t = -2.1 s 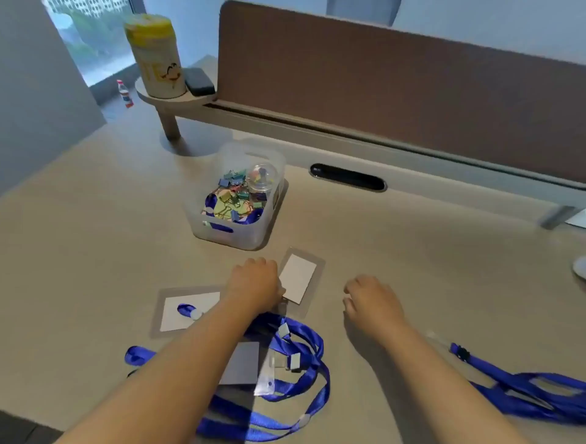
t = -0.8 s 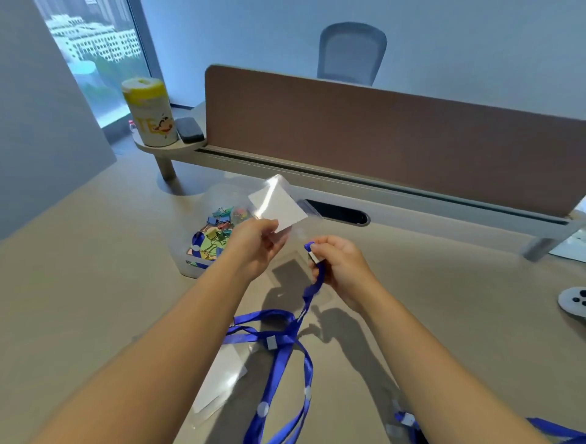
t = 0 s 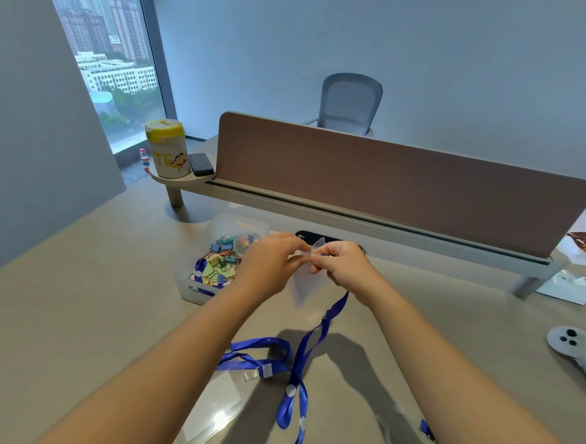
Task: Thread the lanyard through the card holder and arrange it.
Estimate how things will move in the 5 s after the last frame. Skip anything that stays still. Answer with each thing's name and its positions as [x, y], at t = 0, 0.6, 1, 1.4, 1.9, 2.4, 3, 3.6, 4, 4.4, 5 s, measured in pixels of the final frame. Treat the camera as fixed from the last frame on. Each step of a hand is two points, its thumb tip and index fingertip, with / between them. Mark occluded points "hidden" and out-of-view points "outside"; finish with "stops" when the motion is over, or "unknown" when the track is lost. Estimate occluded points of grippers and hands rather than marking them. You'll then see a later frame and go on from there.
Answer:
clear card holder with white card: [307, 279] [296, 284] [299, 277] [324, 253] [361, 208] [350, 214] [335, 304] [304, 298] [197, 255] [166, 232] [280, 246]
blue lanyard with white clasp: [307, 343] [302, 337] [301, 327] [327, 326] [370, 306] [377, 324] [369, 339] [346, 315] [251, 259] [222, 271] [215, 266]
left hand: [309, 248]/[309, 238] [308, 241]/[304, 239] [309, 224]/[313, 233] [335, 221]/[336, 218] [344, 218]/[337, 218] [338, 219]/[332, 221] [326, 296]/[324, 296] [297, 282]/[294, 283] [186, 240]/[186, 242] [157, 225]/[162, 230] [268, 246]/[276, 241]
right hand: [310, 252]/[306, 263] [308, 244]/[304, 253] [317, 227]/[313, 234] [339, 225]/[337, 233] [374, 201]/[371, 214] [369, 231]/[369, 244] [379, 331]/[378, 341] [355, 311]/[356, 309] [256, 233]/[256, 237] [220, 245]/[225, 246] [325, 294]/[329, 285]

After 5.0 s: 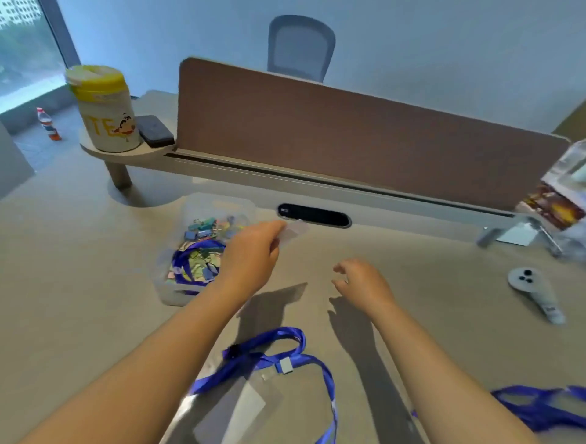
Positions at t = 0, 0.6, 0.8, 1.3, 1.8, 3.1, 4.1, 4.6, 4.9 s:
clear card holder with white card: [289, 233] [431, 337] [426, 333] [416, 309] [432, 270] [423, 245] [422, 224] [402, 241] [383, 237]
blue lanyard with white clasp: hidden [540, 409] [523, 409] [563, 404] [525, 351] [469, 309] [447, 312] [442, 311] [424, 307]
left hand: [275, 234]/[281, 226] [415, 327]/[411, 317] [409, 326]/[414, 310] [403, 284]/[401, 276] [426, 225]/[427, 221] [412, 214]/[418, 201] [401, 233]/[415, 209] [397, 215]/[390, 220] [382, 208]/[373, 212]
right hand: [335, 276]/[334, 264] [442, 377]/[434, 360] [429, 378]/[426, 368] [444, 303]/[436, 303] [464, 222]/[459, 228] [433, 220]/[431, 206] [421, 220]/[415, 226] [399, 217]/[395, 222] [386, 211]/[375, 219]

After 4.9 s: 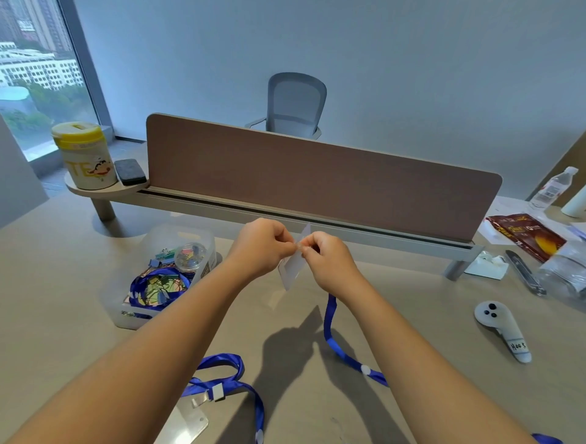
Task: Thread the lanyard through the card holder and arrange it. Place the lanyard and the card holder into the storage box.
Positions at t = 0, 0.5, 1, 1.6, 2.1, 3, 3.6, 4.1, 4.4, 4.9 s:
clear card holder with white card: [293, 263] [272, 242] [272, 222] [292, 229] [354, 221] [262, 275] [248, 285] stops
blue lanyard with white clasp: [330, 331] [314, 322] [303, 329] [335, 331] [439, 226] [374, 298] [365, 300] stops
blue lanyard with black buckle: [222, 364] [222, 364] [222, 364] [222, 364] [222, 364] [222, 364] [222, 364] [222, 364] [176, 394] [141, 388]
left hand: [297, 237]/[294, 241] [270, 224]/[264, 249] [273, 235]/[274, 236] [293, 238]/[295, 237] [358, 234]/[360, 232] [263, 287]/[263, 286] [255, 299]/[248, 300] [170, 399]/[171, 378] [121, 422]/[122, 401] [110, 382]/[112, 390]
right hand: [301, 239]/[295, 247] [285, 226]/[277, 232] [305, 243]/[304, 251] [348, 235]/[323, 230] [444, 219]/[443, 212] [332, 288]/[327, 288] [325, 309]/[329, 306] [269, 356]/[269, 351] [243, 362]/[244, 364] [209, 349]/[209, 340]

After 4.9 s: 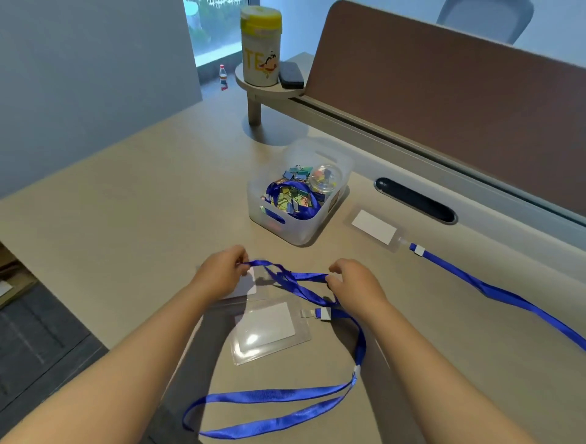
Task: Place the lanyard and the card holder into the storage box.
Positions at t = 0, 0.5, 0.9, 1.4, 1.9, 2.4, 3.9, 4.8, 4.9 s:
clear card holder with white card: [243, 284] [243, 284] [245, 283] [251, 262] [270, 226] [329, 223] [376, 236] [445, 188] [444, 184]
blue lanyard with black buckle: [288, 276] [305, 257] [307, 283] [286, 293] [332, 304] [386, 309] [416, 306] [481, 308] [488, 309]
left hand: [245, 261]/[247, 268] [281, 245]/[287, 239] [243, 295]/[233, 263] [251, 248]/[251, 247] [275, 197]/[280, 197] [360, 192]/[350, 172] [377, 176]/[378, 184] [430, 210]/[414, 187] [422, 210]/[414, 191]
right hand: [330, 271]/[328, 263] [313, 246]/[305, 252] [329, 291]/[324, 290] [293, 266]/[288, 237] [317, 220]/[311, 223] [358, 197]/[351, 203] [385, 179]/[376, 192] [445, 173]/[443, 174] [452, 170]/[454, 173]

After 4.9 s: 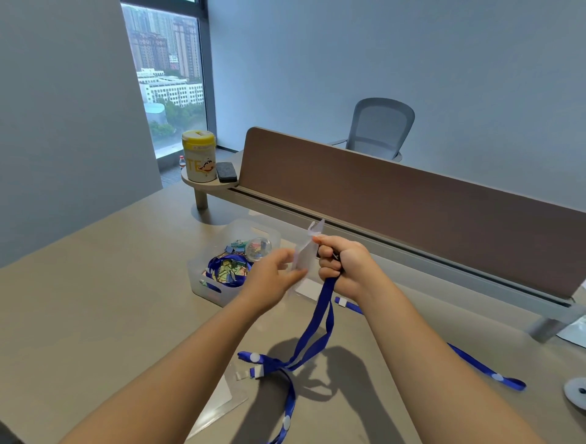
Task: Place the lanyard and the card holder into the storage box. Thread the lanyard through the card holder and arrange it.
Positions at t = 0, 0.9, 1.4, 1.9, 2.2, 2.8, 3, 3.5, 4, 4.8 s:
clear card holder with white card: [307, 249] [369, 248] [341, 318] [325, 327] [301, 296] [193, 229] [183, 227] [216, 228] [335, 308] [348, 375]
blue lanyard with black buckle: [318, 330] [427, 356] [442, 380] [424, 387] [368, 345] [237, 224] [227, 256] [231, 268] stops
left hand: [305, 267]/[303, 254] [354, 254]/[348, 257] [332, 312]/[328, 320] [319, 319]/[317, 322] [295, 286]/[294, 293] [181, 216]/[184, 224] [172, 218]/[175, 226] [209, 220]/[215, 216] [321, 302]/[319, 306] [336, 358]/[337, 364]
right hand: [315, 239]/[311, 241] [387, 265]/[386, 275] [384, 354]/[373, 351] [378, 367]/[375, 354] [351, 323]/[356, 326] [250, 205]/[254, 207] [235, 239]/[235, 240] [253, 256]/[259, 252] [383, 362]/[383, 350] [382, 411]/[385, 424]

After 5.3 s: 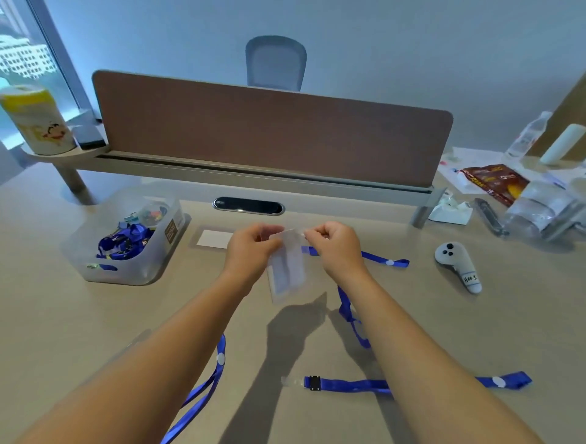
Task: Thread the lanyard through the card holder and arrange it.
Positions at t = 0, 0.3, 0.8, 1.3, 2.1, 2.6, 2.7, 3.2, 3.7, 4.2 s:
clear card holder with white card: [287, 264] [286, 257] [286, 220] [279, 222] [270, 245] [274, 227] [272, 209] [251, 183] [239, 211] [272, 213]
blue lanyard with white clasp: [350, 316] [344, 316] [330, 314] [321, 316] [325, 311] [327, 304] [329, 305] [312, 288] [327, 224] [395, 209]
left hand: [277, 236]/[281, 225] [281, 228]/[281, 213] [272, 232]/[283, 204] [251, 260]/[268, 230] [275, 217]/[272, 220] [265, 208]/[264, 240] [255, 221]/[268, 270] [259, 192]/[262, 191] [248, 215]/[251, 217] [277, 221]/[281, 224]
right hand: [305, 225]/[305, 241] [303, 220]/[300, 237] [298, 213]/[287, 227] [284, 223]/[275, 230] [277, 221]/[272, 229] [287, 209]/[279, 213] [289, 203]/[281, 209] [308, 225]/[297, 239] [336, 216]/[318, 213] [399, 202]/[393, 197]

